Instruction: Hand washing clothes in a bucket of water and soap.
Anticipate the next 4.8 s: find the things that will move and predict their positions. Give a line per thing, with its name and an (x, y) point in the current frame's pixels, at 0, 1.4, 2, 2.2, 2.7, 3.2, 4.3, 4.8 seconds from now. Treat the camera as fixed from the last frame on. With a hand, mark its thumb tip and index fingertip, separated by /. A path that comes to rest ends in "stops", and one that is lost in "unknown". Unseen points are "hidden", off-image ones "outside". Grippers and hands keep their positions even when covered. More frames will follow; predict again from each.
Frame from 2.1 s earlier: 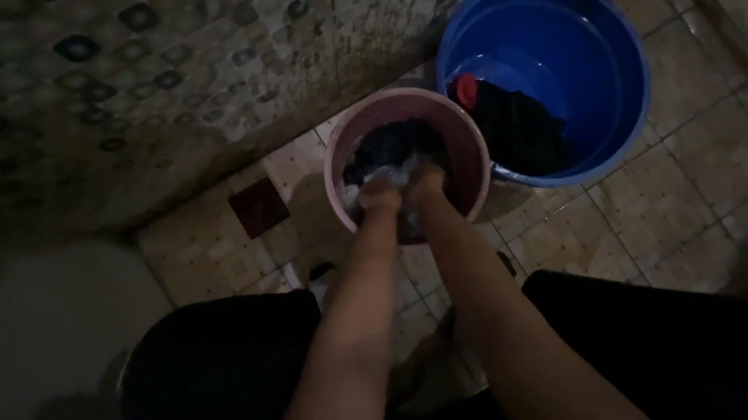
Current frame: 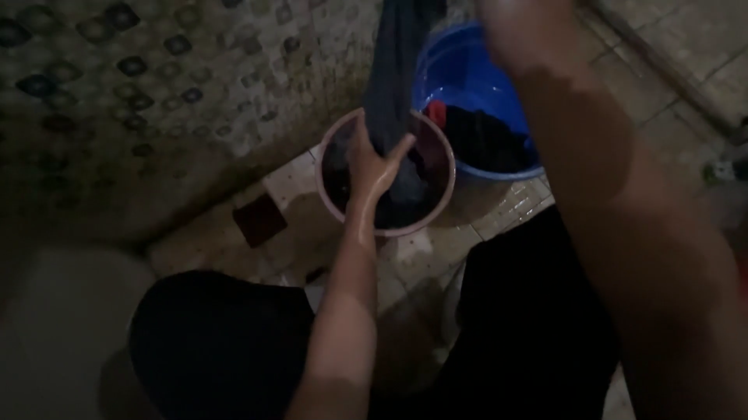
gray garment: (395, 76) (386, 103) (375, 134) (359, 176) (397, 144) (372, 173) (368, 176) (376, 146)
left hand: (416, 143)/(363, 107) (363, 78)/(348, 60) (355, 141)/(375, 119) (378, 145)/(367, 148) (351, 154)/(387, 148) (344, 153)/(373, 146) (371, 168)/(385, 159) (362, 167)/(396, 151)
right hand: (455, 2)/(453, 3) (397, 86)/(400, 50) (385, 114)/(400, 86) (358, 175)/(371, 138) (407, 104)/(427, 97) (364, 174)/(379, 171) (365, 174)/(377, 156) (379, 127)/(392, 104)

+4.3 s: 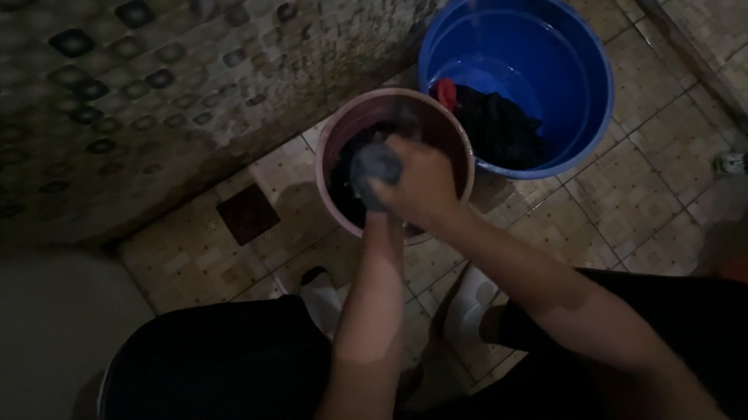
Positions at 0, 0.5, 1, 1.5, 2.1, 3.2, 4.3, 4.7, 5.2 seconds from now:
gray garment: (374, 170) (383, 135) (371, 160) (404, 151) (384, 161) (363, 156) (392, 187) (387, 167) (385, 168)
left hand: (374, 157)/(389, 147) (364, 156)/(401, 137) (347, 138)/(381, 135) (371, 150)/(394, 141) (362, 157)/(382, 141) (368, 146)/(386, 136) (380, 168)/(375, 176) (377, 185)/(371, 184) (372, 175)/(371, 180)
right hand: (375, 176)/(388, 154) (390, 117)/(407, 91) (373, 189)/(387, 154) (416, 115)/(428, 96) (381, 152)/(403, 151) (369, 145)/(393, 142) (394, 175)/(402, 162) (395, 183)/(399, 173) (384, 187)/(385, 183)

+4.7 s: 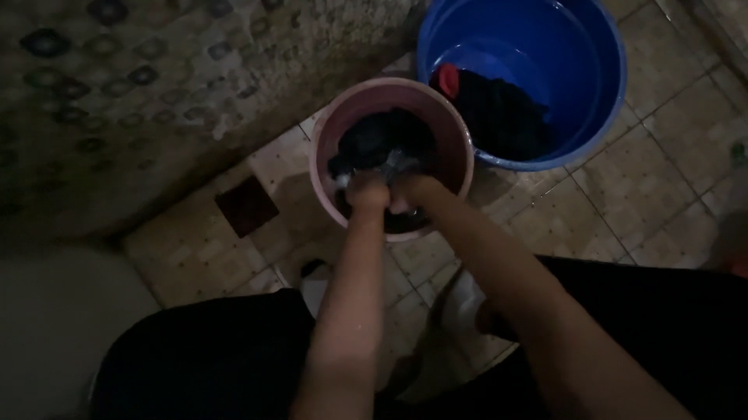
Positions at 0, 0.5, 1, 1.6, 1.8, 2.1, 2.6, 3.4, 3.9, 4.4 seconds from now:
gray garment: (392, 173) (390, 174) (396, 169) (393, 166) (379, 190) (395, 174) (386, 199) (383, 203) (464, 121) (522, 122)
left hand: (382, 191)/(376, 190) (376, 181)/(375, 186) (365, 131)/(374, 135) (371, 161)/(408, 152) (357, 176)/(383, 147) (375, 159)/(394, 151) (388, 168)/(407, 161) (357, 156)/(388, 153) (417, 128)/(451, 118) (431, 115)/(430, 108)
right hand: (399, 191)/(404, 180) (388, 195)/(389, 190) (402, 148)/(410, 151) (395, 170)/(399, 167) (364, 210)/(394, 205) (409, 146)/(416, 127) (369, 216)/(388, 204) (360, 202)/(379, 199) (495, 46)/(518, 57) unknown

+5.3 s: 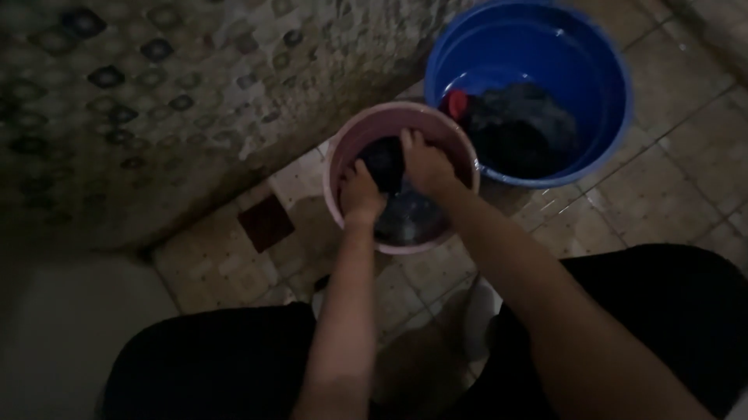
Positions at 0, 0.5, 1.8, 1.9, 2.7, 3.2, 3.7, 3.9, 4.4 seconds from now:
black garment: (386, 163) (388, 170) (407, 117) (426, 146) (397, 198) (392, 163) (381, 167) (382, 162) (394, 199)
left hand: (382, 197)/(358, 162) (375, 183)/(369, 182) (387, 103)/(379, 89) (369, 101)/(362, 71) (396, 210)/(386, 189) (395, 207)/(386, 191) (390, 209)/(385, 209) (388, 205)/(383, 208) (389, 198)/(382, 190)
right hand: (412, 164)/(407, 134) (420, 189)/(421, 179) outside outside (415, 223)/(403, 174) (405, 203)/(408, 192) (409, 201)/(412, 192) (410, 197)/(413, 191) (418, 210)/(406, 176)

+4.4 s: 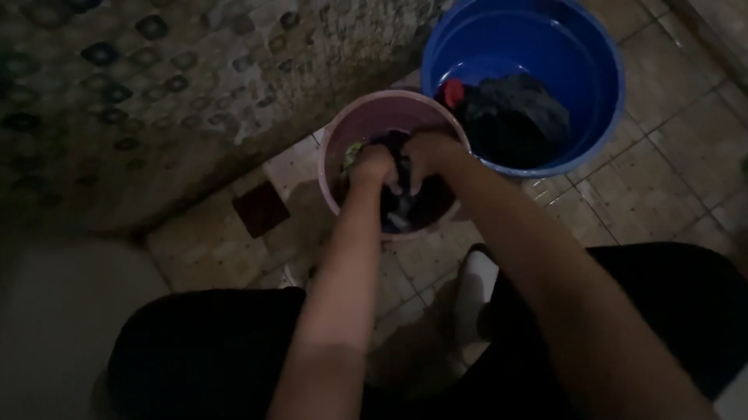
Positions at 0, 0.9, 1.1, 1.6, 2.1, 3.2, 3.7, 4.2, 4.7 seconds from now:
black garment: (401, 175) (408, 96) (413, 87) (381, 82) (409, 89) (398, 155) (383, 135) (376, 155) (423, 143)
left hand: (391, 184)/(384, 176) (420, 129)/(390, 72) (442, 152)/(402, 85) (392, 120)/(390, 135) (406, 148)/(375, 139) (364, 154)/(385, 140) (361, 163)/(388, 157) (374, 162)/(387, 161) (380, 154)/(399, 157)
right hand: (420, 195)/(408, 162) (454, 9)/(446, 1) outside (407, 39)/(393, 37) outside (387, 135)/(416, 112) (383, 150)/(408, 126) (385, 133)/(403, 128) (427, 63)/(438, 83)

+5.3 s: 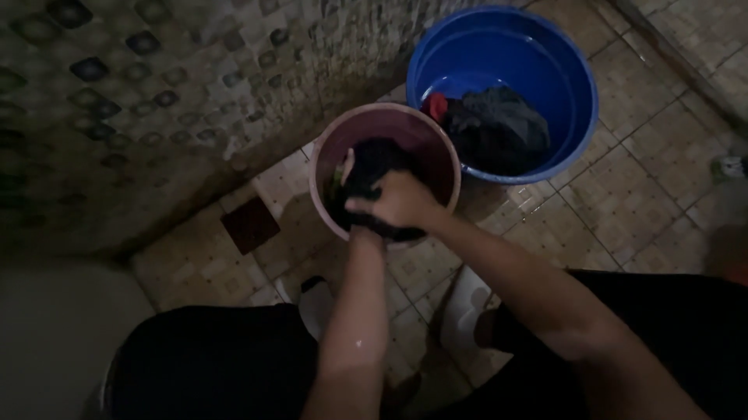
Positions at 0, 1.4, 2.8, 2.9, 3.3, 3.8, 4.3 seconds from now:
black garment: (376, 181) (381, 190) (383, 132) (373, 137) (364, 175) (371, 162) (369, 159)
left hand: (351, 160)/(365, 147) (355, 145)/(365, 137) (344, 145)/(390, 142) (341, 150)/(390, 142) (335, 153)/(371, 137) (336, 140)/(366, 143) (340, 152)/(362, 140)
right hand: (350, 204)/(367, 198) (363, 164)/(392, 161) (412, 55)/(412, 68) (385, 87)/(389, 99) (349, 186)/(364, 195) (356, 157)/(384, 149) (387, 126)/(398, 142)

